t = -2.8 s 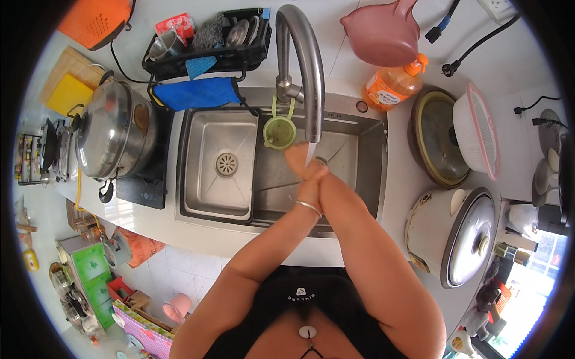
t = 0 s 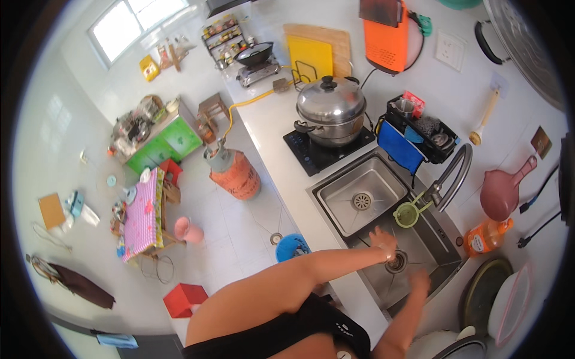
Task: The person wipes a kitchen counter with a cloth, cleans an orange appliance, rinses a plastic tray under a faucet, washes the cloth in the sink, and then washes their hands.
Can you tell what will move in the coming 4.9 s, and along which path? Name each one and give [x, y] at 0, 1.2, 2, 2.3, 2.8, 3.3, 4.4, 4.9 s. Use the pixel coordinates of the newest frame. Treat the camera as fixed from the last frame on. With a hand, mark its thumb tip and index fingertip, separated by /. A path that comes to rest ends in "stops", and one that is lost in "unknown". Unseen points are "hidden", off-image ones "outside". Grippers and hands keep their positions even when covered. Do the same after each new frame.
red plastic stool: [185, 300] [185, 300] [185, 300] [185, 300] [185, 300] [186, 303] [175, 260] [174, 258]
left hand: [405, 259]/[401, 255] [205, 332]/[206, 333] outside [225, 355]/[230, 357] [187, 325]/[197, 324] [183, 315]/[190, 312] [168, 268]/[175, 265] [189, 294]/[193, 298]
right hand: [421, 261]/[418, 258] [296, 188]/[295, 192] [196, 208]/[196, 210] [172, 226]/[173, 227] [184, 234]/[187, 235] [191, 233]/[196, 233] [194, 228]/[199, 229] [188, 231]/[193, 232]

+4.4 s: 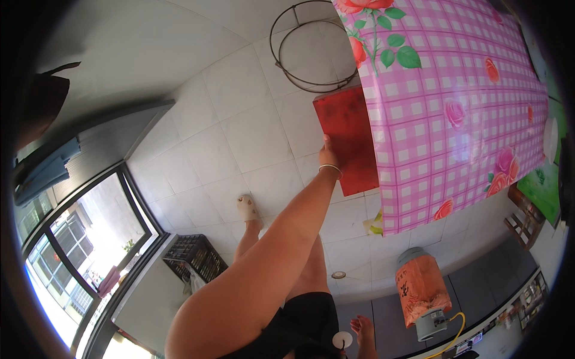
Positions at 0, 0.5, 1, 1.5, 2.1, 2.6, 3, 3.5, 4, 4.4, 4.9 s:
left hand: [325, 133]/[336, 145] [262, 205]/[258, 207] [203, 248]/[207, 252] [181, 266]/[184, 269] [153, 246]/[157, 245] [155, 228]/[158, 226] [181, 221]/[182, 218] [280, 287]/[271, 275] [342, 295]/[330, 286] [361, 285]/[349, 280] [316, 252]/[305, 247]
right hand: [361, 318]/[358, 316] [365, 308]/[362, 305] [362, 308]/[361, 304] [358, 315]/[357, 313] [344, 316]/[343, 314] [348, 331]/[347, 328] [331, 338]/[328, 335] [367, 330]/[365, 326] [370, 326]/[369, 323] [379, 323]/[377, 320] [393, 319]/[390, 317]

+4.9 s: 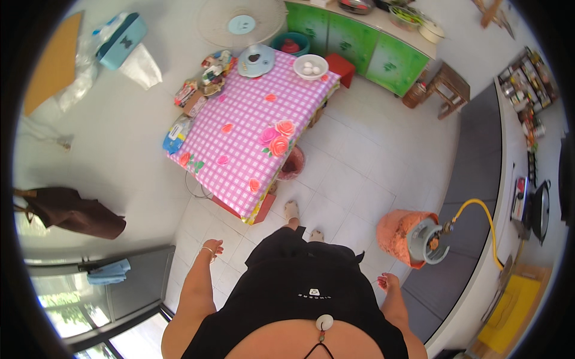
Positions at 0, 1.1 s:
right hand: [384, 273]/[382, 274] [387, 250]/[386, 251]

